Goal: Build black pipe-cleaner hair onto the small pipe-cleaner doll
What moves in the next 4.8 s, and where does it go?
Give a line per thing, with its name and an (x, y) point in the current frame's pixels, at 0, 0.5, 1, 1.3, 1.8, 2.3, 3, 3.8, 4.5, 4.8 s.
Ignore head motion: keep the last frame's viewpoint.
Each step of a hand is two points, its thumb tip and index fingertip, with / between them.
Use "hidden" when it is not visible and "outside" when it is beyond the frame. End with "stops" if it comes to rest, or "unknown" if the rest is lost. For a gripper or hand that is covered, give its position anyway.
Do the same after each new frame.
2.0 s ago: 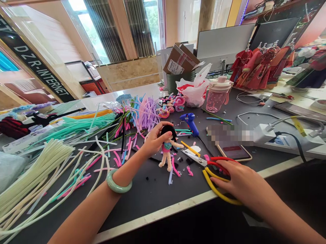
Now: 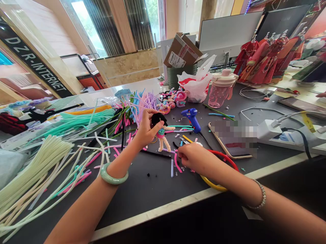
small pipe-cleaner doll with black hair: (160, 131) (164, 133) (165, 133) (165, 134) (161, 134) (160, 135) (162, 135) (164, 137) (164, 135) (165, 133)
short black pipe-cleaner piece: (177, 151) (171, 124) (171, 122) (169, 124) (165, 122) (161, 121) hidden hidden hidden hidden
left hand: (164, 123)/(157, 116) (168, 127)/(164, 117) (169, 129)/(170, 119) (168, 128)/(169, 124) (164, 127)/(159, 121) (166, 128)/(162, 122) (166, 124)/(160, 121) (161, 124)/(162, 122) (171, 132)/(161, 117) (171, 134)/(160, 116)
right hand: (187, 156)/(184, 162) (174, 126)/(182, 124) (171, 127)/(181, 123) (168, 130)/(183, 121) (175, 142)/(186, 136) (165, 124)/(161, 126) (196, 139)/(190, 141) (189, 125)/(194, 125) (188, 127)/(191, 125) (187, 125)/(187, 125)

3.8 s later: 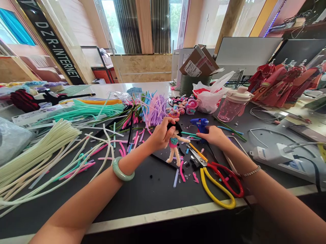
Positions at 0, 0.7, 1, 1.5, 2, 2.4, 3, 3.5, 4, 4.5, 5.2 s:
small pipe-cleaner doll with black hair: (174, 142) (174, 140) (174, 138) (169, 131) stops
blue hot glue gun: (201, 125) (200, 124) (199, 124) (200, 121) (205, 123) (200, 129) (199, 129) (199, 131) (199, 134) (199, 122) (201, 127)
left hand: (173, 128)/(174, 126) (181, 137)/(174, 121) (179, 140)/(172, 120) (176, 134)/(168, 112) stops
right hand: (196, 133)/(201, 135) (195, 135)/(198, 134) (194, 133)/(194, 133) (193, 127)/(194, 129) (196, 131)/(197, 130) (192, 137)/(195, 137) (192, 136)/(196, 137) (192, 137)/(197, 139) (196, 140)/(197, 139) (194, 128)/(199, 132) (205, 146)/(207, 146)

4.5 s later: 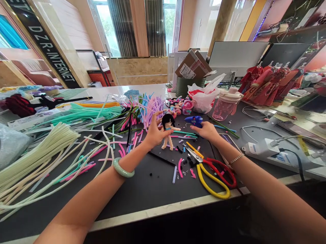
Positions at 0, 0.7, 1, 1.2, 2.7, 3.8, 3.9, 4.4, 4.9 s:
short black pipe-cleaner piece: hidden hidden hidden (187, 159) (178, 125) stops
left hand: (174, 132)/(164, 114) (174, 132)/(164, 114) (174, 132)/(165, 114) (174, 132)/(165, 114) (177, 133)/(171, 115) stops
right hand: (191, 127)/(196, 132) (202, 144)/(203, 144) (192, 157)/(189, 159) (193, 158)/(190, 160) (180, 126)/(180, 130) (180, 128)/(190, 131) (180, 128)/(190, 131) (179, 127)/(184, 130) (179, 127)/(192, 130)

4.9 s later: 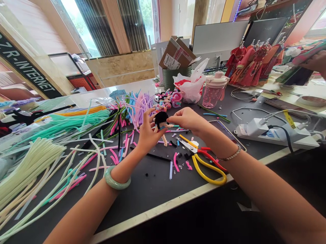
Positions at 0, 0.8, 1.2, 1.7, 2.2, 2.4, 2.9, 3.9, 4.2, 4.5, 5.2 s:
small pipe-cleaner doll with black hair: (162, 125) (162, 125) (163, 125) (163, 126) (162, 127) (162, 126) (161, 126) (155, 127) (156, 127) stops
left hand: (167, 129)/(156, 111) (171, 130)/(157, 111) (170, 131)/(157, 111) (170, 130)/(158, 111) (170, 131)/(158, 112) (170, 129)/(157, 111) (170, 130)/(155, 111) (165, 127)/(148, 108) (165, 127)/(147, 105) (166, 127)/(148, 107) (164, 128)/(151, 112)
right hand: (167, 121)/(180, 123) (166, 121)/(169, 119) (167, 121)/(169, 119) (170, 122)/(170, 121) (166, 120)/(169, 121) (168, 119)/(168, 120) (163, 119)/(167, 119) (153, 112)/(162, 115) (153, 110)/(161, 115) (153, 111)/(162, 114) (157, 115)/(169, 108)

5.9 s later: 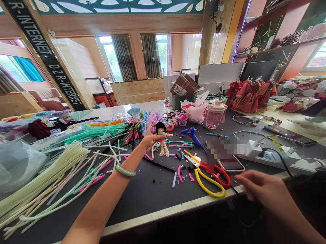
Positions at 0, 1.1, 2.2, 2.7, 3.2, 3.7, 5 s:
small pipe-cleaner doll with black hair: (161, 138) (165, 142) (165, 142) (181, 149) (185, 146) (185, 146) (175, 146)
left hand: (167, 137)/(158, 126) (169, 141)/(166, 134) (165, 133)/(165, 134) (187, 146)/(181, 138) (190, 149)/(180, 137) (187, 149)/(178, 142) (179, 138)/(166, 136)
right hand: (231, 174)/(234, 178) (247, 181)/(245, 183) (234, 185)/(232, 190) (202, 156)/(200, 155) (192, 148)/(192, 145) (189, 146)/(192, 146) (214, 184)/(211, 176)

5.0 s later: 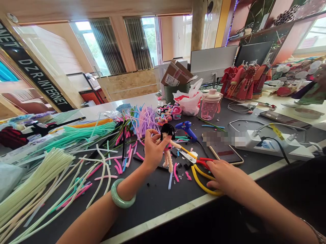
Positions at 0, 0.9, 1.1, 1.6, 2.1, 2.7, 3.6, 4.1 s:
small pipe-cleaner doll with black hair: (168, 145) (154, 133) (156, 136) (158, 142) (158, 142) (159, 142) (155, 137) (155, 138)
scissors with red and yellow handles: (200, 166) (202, 151) (201, 153) (198, 154) (197, 155) (196, 156) (201, 164) (196, 163)
left hand: (172, 136)/(157, 135) (159, 132)/(145, 130) (163, 135)/(148, 131) (165, 139)/(153, 133) (165, 138)/(153, 133) (168, 139)/(155, 134) (160, 133)/(148, 132) (161, 135)/(148, 133)
right hand: (212, 180)/(209, 172) (199, 165)/(199, 153) (198, 170)/(196, 159) (206, 165)/(200, 162) (207, 163)/(203, 164) (203, 163)/(203, 167) (199, 178)/(206, 170) (199, 170)/(201, 165)

